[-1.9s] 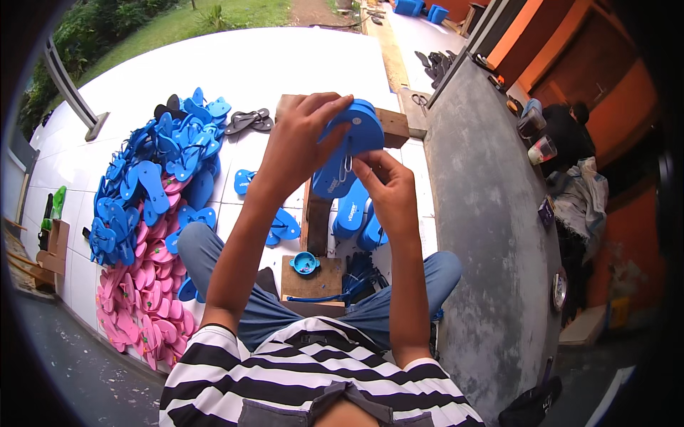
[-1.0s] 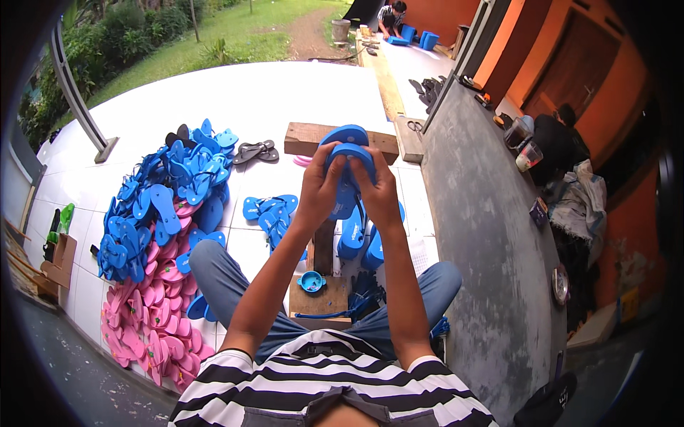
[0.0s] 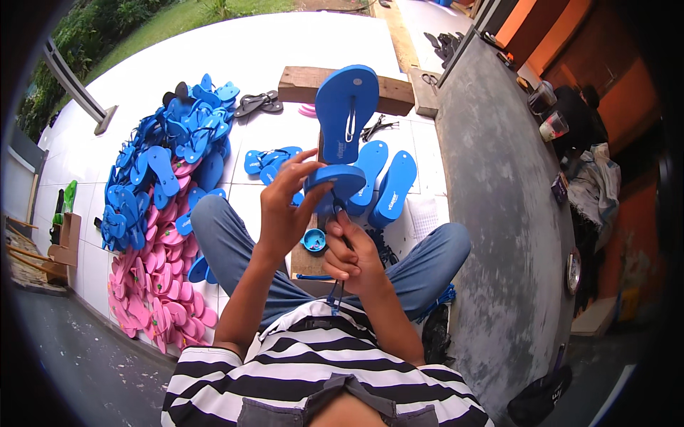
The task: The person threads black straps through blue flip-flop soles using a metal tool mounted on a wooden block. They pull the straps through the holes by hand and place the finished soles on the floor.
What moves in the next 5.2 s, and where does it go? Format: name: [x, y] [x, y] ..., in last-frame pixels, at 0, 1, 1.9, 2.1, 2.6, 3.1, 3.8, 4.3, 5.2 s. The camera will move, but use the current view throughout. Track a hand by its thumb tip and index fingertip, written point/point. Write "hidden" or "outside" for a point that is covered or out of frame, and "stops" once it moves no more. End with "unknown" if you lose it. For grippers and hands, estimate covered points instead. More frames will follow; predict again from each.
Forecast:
blue flip-flop sole: [336, 181] [354, 174] [362, 119] [362, 119] [362, 119] [362, 119] [362, 119] [358, 115] [356, 125]
dark blue flip-flop strap: [340, 246] hidden [347, 192] [347, 199] [348, 208] [343, 178] [351, 181] [340, 179] [356, 182]
left hand: [326, 186]/[322, 165] [336, 171]/[332, 147] [342, 211]/[341, 206] [345, 233]/[342, 223] [342, 232]/[342, 224] [294, 194]/[289, 184] [354, 196]/[352, 167] [347, 86]/[345, 62] [350, 110]/[339, 96]
right hand: [351, 210]/[337, 232] [356, 173]/[367, 154] [341, 209]/[347, 203] [346, 223]/[351, 219] [352, 227]/[353, 226] [396, 209]/[397, 204] [364, 184]/[351, 178] [362, 141]/[362, 146] [362, 141]/[361, 145]

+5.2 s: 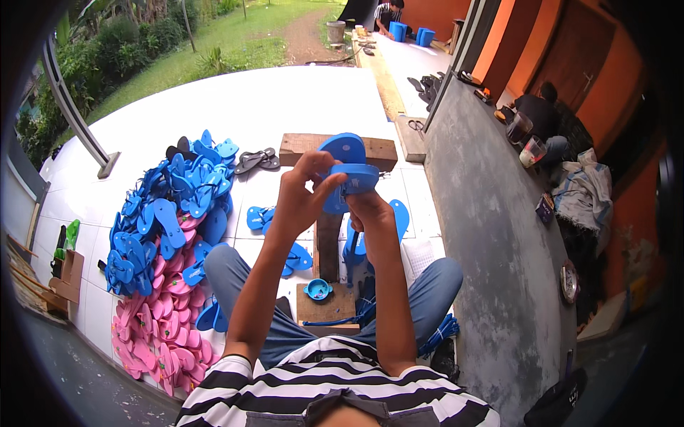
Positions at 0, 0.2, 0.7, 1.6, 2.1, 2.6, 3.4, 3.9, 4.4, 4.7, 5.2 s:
blue flip-flop sole: [349, 184] [355, 187] [350, 200] [326, 259] [334, 242] [341, 197] [337, 177] [337, 177] [336, 172] [342, 176] [336, 186]
dark blue flip-flop strap: [353, 235] [352, 225] [325, 277] [341, 304] hidden hidden [330, 235] [336, 221] [337, 214] [335, 212] [331, 239]
left hand: [343, 174]/[332, 161] [340, 179]/[339, 163] [353, 174]/[357, 185] [328, 242]/[320, 234] [345, 252]/[326, 226] [346, 200]/[317, 162] [343, 272]/[343, 265] [328, 227]/[327, 218] [340, 164]/[327, 144] [340, 168]/[329, 157] [333, 172]/[329, 169]
right hand: [355, 199]/[354, 202] [374, 187]/[380, 170] [346, 188]/[346, 178] [324, 277]/[331, 279] [349, 241]/[351, 220] [349, 207]/[360, 206] [368, 263]/[364, 261] [384, 202]/[362, 225] [346, 212]/[346, 238] [354, 191]/[352, 214] [364, 170]/[344, 166]

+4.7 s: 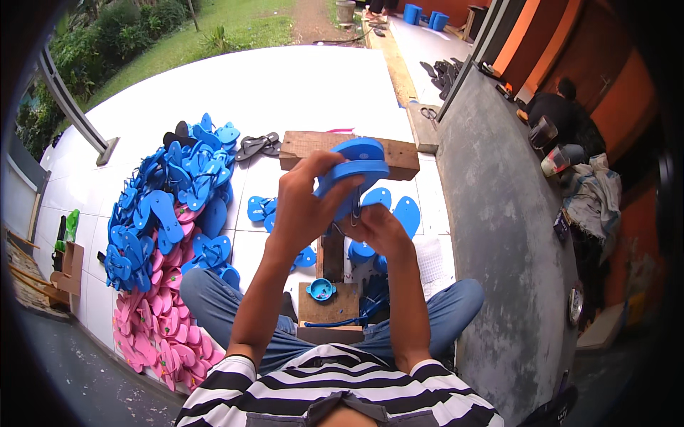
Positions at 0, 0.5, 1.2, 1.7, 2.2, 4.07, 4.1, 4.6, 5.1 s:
blue flip-flop sole: [351, 184] [343, 198] [330, 265] [334, 289] [351, 273] [365, 313] stops
blue flip-flop sole: [357, 151] [357, 151] [357, 151] [357, 151] [357, 151] [349, 183] [349, 183] [349, 179] [345, 178]
dark blue flip-flop strap: [342, 225] [337, 257] [330, 300] hidden hidden [370, 306] stops
dark blue flip-flop strap: [333, 322] [333, 322] [333, 322] [333, 322] [333, 322] [361, 234] [362, 235] [362, 233] [360, 207]
left hand: [349, 178]/[336, 164] [341, 185]/[336, 179] [326, 254]/[317, 240] [338, 306]/[329, 295] [334, 275]/[329, 268] [335, 158]/[333, 138] [339, 153]/[335, 132] [353, 158]/[346, 139] [351, 158]/[345, 140]
right hand: [365, 202]/[361, 227] [379, 186]/[354, 175] [343, 273]/[345, 251] [341, 291]/[349, 269] [365, 275]/[364, 264] [362, 232]/[360, 227] [363, 231]/[362, 227] [370, 225]/[369, 221] [363, 206]/[363, 199]

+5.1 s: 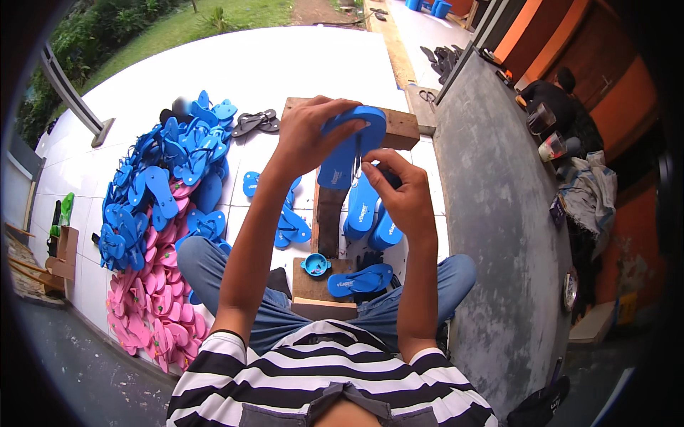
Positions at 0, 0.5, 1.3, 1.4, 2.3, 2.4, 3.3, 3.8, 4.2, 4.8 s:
blue flip-flop sole: [348, 145] [352, 209] [331, 228] [347, 230] [374, 194] [373, 174] [366, 147] stops
dark blue flip-flop strap: [366, 165] [356, 220] [345, 284] [340, 283] [358, 218] [353, 232] [336, 230] [346, 211] [355, 220] [357, 221]
left hand: [356, 125]/[350, 108] [355, 188]/[351, 176] [326, 243]/[315, 219] [326, 249]/[311, 227] [352, 196]/[349, 176] [356, 173]/[348, 158] [326, 250]/[326, 244] [321, 222]/[317, 216] [344, 211]/[346, 217] [366, 114]/[360, 105]
right hand: [366, 171]/[365, 166] [380, 182]/[364, 178] [360, 244]/[314, 250] [380, 232]/[343, 225] [359, 203]/[382, 178] [362, 188]/[391, 162] [336, 255]/[341, 249] [379, 224]/[384, 209] [358, 218]/[351, 210] [359, 189]/[361, 189]

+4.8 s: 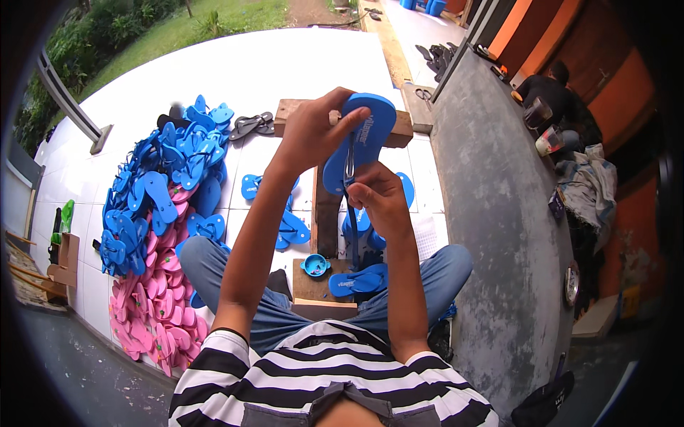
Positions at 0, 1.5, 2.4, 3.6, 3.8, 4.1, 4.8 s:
blue flip-flop sole: [358, 143] [341, 275] [337, 229] [340, 164] [343, 134] [337, 138] [337, 138]
dark blue flip-flop strap: [352, 219] [316, 295] hidden [299, 265] [308, 229] [318, 191] [338, 203]
left hand: [359, 112]/[352, 103] [341, 245]/[341, 246] [340, 239]/[335, 218] [353, 156]/[326, 129] [353, 120]/[330, 87] [323, 218]/[327, 202] [358, 220]/[359, 210]
right hand: [354, 187]/[356, 187] [340, 261]/[362, 244] [354, 235]/[362, 215] [358, 182]/[363, 179] [358, 150]/[364, 160] [304, 242]/[302, 231] [377, 195]/[377, 185]

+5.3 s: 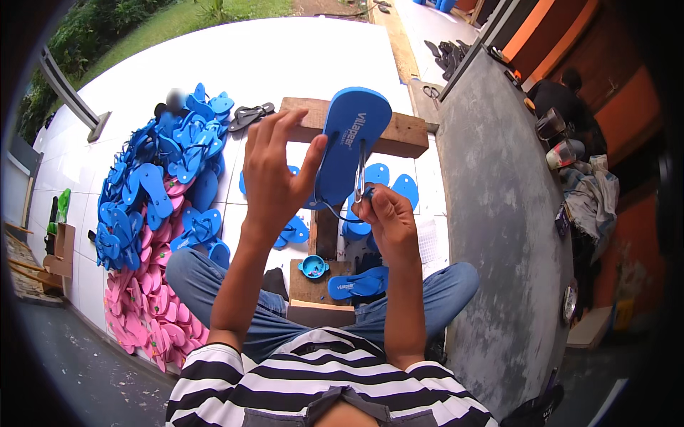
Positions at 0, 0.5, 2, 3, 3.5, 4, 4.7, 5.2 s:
blue flip-flop sole: [358, 283] [358, 283] [358, 283] [346, 294] [344, 309] [347, 280] [318, 245] [320, 248]
blue flip-flop sole: [344, 146] [348, 169] [320, 269] [309, 260] [328, 251] [287, 216] [291, 217] [294, 221]
dark blue flip-flop strap: [366, 282] [366, 282] hidden hidden hidden [357, 292] [325, 253] [327, 258]
dark blue flip-flop strap: [333, 208] [351, 206] hidden [310, 245] [331, 248] [288, 211] [296, 200] [301, 205]
left hand: [321, 138]/[302, 115] [359, 145]/[346, 141] [319, 279]/[319, 262] [309, 295]/[323, 271] [322, 284]/[330, 276] [270, 237]/[304, 242] [277, 238]/[300, 235] [284, 240]/[301, 237]
right hand: [383, 192]/[358, 215] [373, 188]/[353, 209] [334, 275]/[337, 247] [359, 318]/[355, 280] [350, 306]/[349, 305] [362, 286]/[355, 276] [325, 249]/[328, 253] [324, 253]/[334, 250]

